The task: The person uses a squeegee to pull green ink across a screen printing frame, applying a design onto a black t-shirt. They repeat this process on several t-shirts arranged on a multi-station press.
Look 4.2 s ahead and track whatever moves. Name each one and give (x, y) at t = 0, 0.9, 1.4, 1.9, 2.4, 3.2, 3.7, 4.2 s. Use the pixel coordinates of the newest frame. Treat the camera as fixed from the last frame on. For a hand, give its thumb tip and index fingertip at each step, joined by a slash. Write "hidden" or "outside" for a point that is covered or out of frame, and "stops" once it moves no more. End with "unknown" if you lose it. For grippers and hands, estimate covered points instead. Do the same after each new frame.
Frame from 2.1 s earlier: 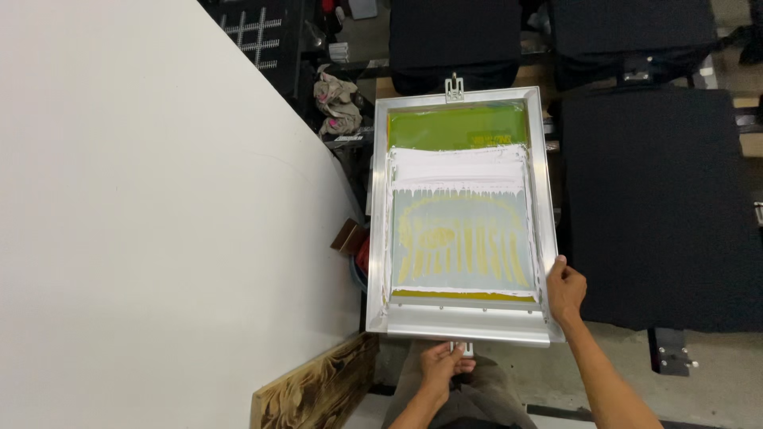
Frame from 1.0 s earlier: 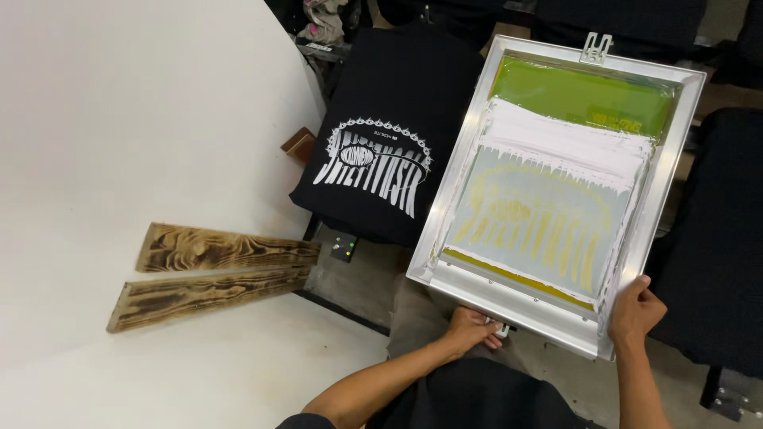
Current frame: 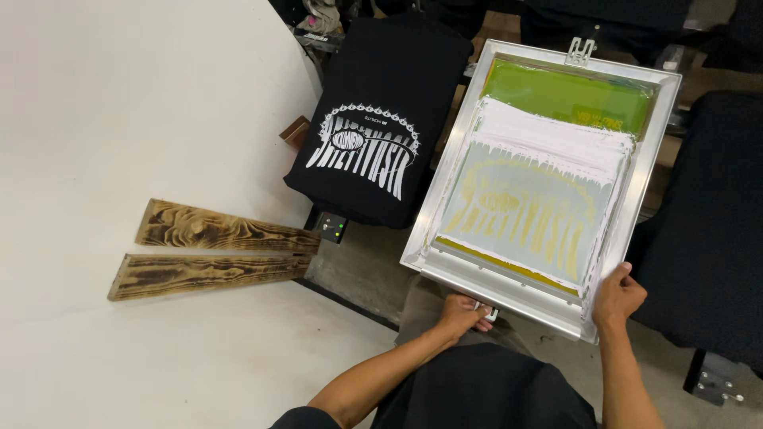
aluminium screen printing frame: (542, 185) (538, 184) (609, 194) outside (748, 282) outside outside outside
metal squeegee with yellow blade: (503, 281) (497, 284) (544, 309) (662, 374) (668, 368) (696, 351) (717, 354) (688, 345)
left hand: (493, 316)/(489, 317) (483, 318)/(475, 317) (526, 347)/(523, 347) (622, 405)/(619, 396) (647, 404)/(642, 401) (678, 400)/(669, 397) (688, 396)/(673, 383) (688, 412)/(681, 396)
right hand: (627, 271)/(619, 300) (625, 274)/(615, 301) (699, 324)/(679, 350) unknown

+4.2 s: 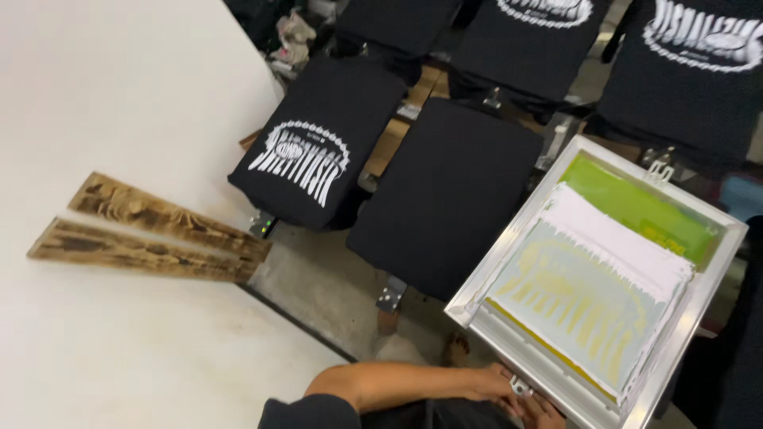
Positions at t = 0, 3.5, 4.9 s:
aluminium screen printing frame: (606, 281) (582, 279) (589, 296)
metal squeegee with yellow blade: (539, 361) (531, 360) (539, 378)
left hand: (524, 417)/(524, 405) (464, 275)/(465, 275) (478, 271)/(465, 296)
right hand: (518, 411)/(521, 398) (505, 393)/(505, 385) outside

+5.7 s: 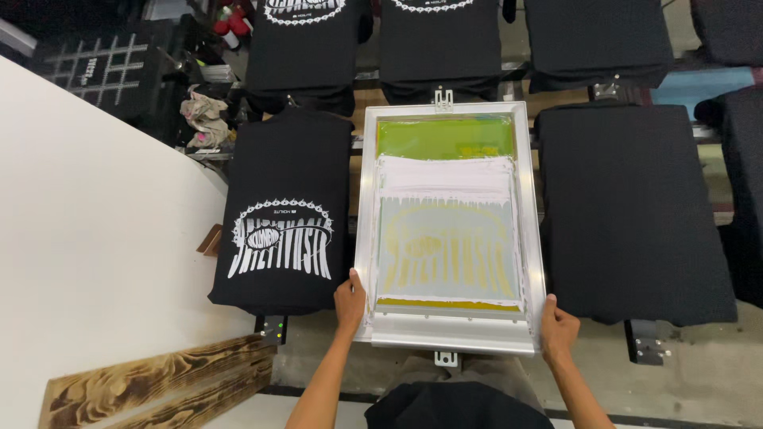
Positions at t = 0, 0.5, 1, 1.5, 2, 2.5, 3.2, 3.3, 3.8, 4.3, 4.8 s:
aluminium screen printing frame: (447, 223) (443, 218) (444, 210) (447, 214) (445, 205) (451, 204) (446, 208) (447, 208) (450, 211) (447, 208) (445, 207)
metal squeegee with yellow blade: (449, 325) (446, 320) (449, 306) (451, 308) (447, 305) (445, 304) (454, 277) (455, 251) (446, 175) (446, 203) (446, 302)
left hand: (355, 278)/(361, 301) (354, 273)/(365, 295) (358, 263)/(370, 281) (363, 264)/(375, 281) (336, 288)/(346, 293) (451, 336)/(446, 341) (452, 337)/(456, 344) (451, 334)/(455, 344) (455, 337)/(458, 344) (454, 336)/(455, 344) (451, 338)/(452, 345)
right hand: (552, 303)/(557, 334) (546, 300)/(539, 322) (543, 287)/(537, 310) (545, 286)/(540, 308) (535, 284)/(540, 275) (476, 336)/(456, 308) (459, 291)/(452, 279) (465, 264)/(452, 249) (449, 184)/(443, 173) (458, 213)/(447, 206) (463, 326)/(451, 303)

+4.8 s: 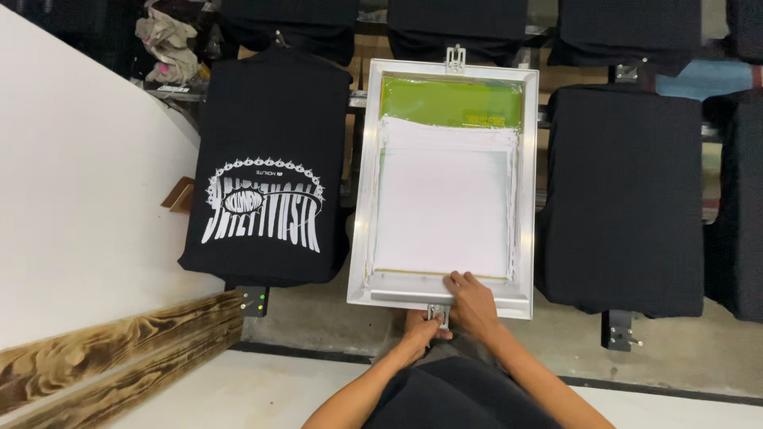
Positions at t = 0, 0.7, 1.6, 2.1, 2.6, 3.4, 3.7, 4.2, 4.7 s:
metal squeegee with yellow blade: (445, 288) (458, 149) (447, 288) (446, 291) (454, 278) (445, 292) (447, 281) (439, 300) (441, 299)
left hand: (443, 321)/(443, 328) (450, 324)/(450, 335) (446, 321)/(446, 328) (447, 325)/(449, 327) (395, 288)/(401, 259) (388, 309)/(398, 290) (389, 291)/(394, 282) (386, 316)/(395, 296) (395, 306)/(397, 289)
right hand: (460, 314)/(450, 289) (471, 160)/(457, 146) (461, 313)/(449, 290) (453, 315)/(450, 293) (472, 294)/(471, 278) (495, 318)/(485, 296) (500, 302)/(488, 291) (497, 329)/(485, 307) (489, 330)/(481, 301)

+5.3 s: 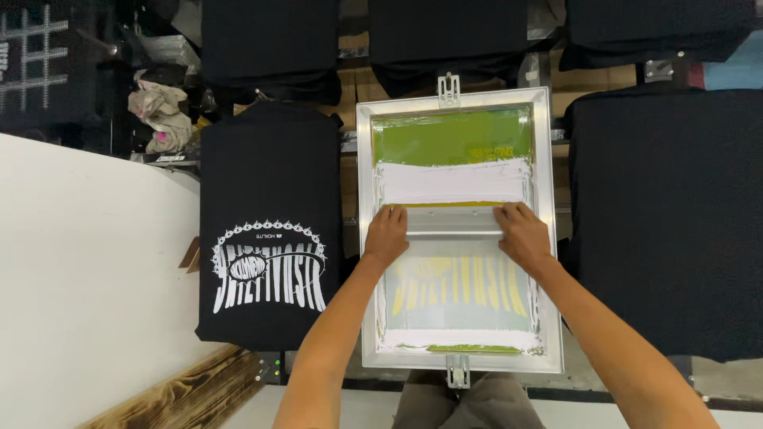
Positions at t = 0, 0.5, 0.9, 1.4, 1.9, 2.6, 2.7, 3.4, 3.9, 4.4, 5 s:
metal squeegee with yellow blade: (453, 220) (457, 302) (455, 341) (456, 273) (456, 264) (453, 239) (454, 221) (456, 317) (455, 230) (459, 333) (457, 235)
left hand: (399, 239)/(403, 220) (402, 323)/(403, 304) (404, 359)/(405, 338) (403, 293)/(406, 273) (400, 284)/(404, 268) (402, 253)/(406, 234) (400, 234)/(405, 217) (409, 336)/(410, 311) (401, 243)/(407, 227) (411, 356)/(413, 332) (401, 250)/(405, 234)
right hand: (510, 246)/(499, 222) (521, 325)/(504, 306) (516, 369)/(504, 339) (509, 300)/(500, 270) (515, 285)/(503, 267) (506, 263)/(499, 236) (507, 243)/(500, 218) (512, 342)/(501, 315) (513, 250)/(501, 226) (515, 360)/(503, 331) (516, 256)/(502, 235)

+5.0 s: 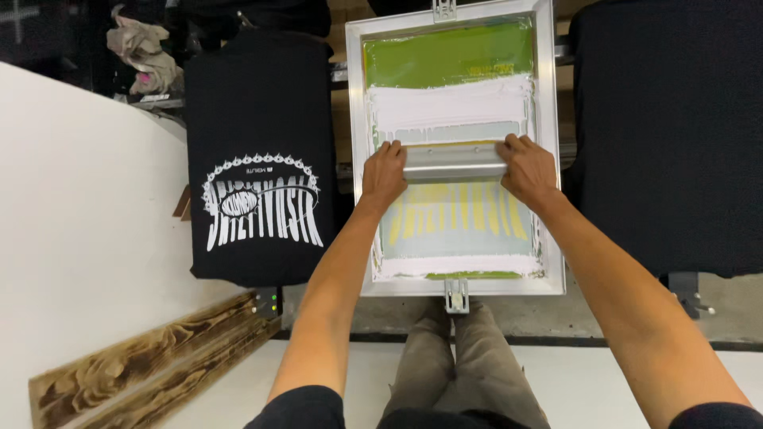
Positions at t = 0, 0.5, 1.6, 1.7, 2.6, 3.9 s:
metal squeegee with yellow blade: (454, 162) (454, 247) (454, 236) (452, 204) (457, 261) (454, 288)
left hand: (397, 183)/(401, 165) (406, 267)/(408, 244) (401, 255)/(407, 233) (400, 229)/(404, 202) (406, 286)/(409, 263) (401, 314)/(404, 290)
right hand: (517, 180)/(502, 160) (512, 268)/(500, 239) (511, 262)/(499, 230) (508, 225)/(496, 196) (516, 284)/(503, 256) (521, 312)/(504, 291)

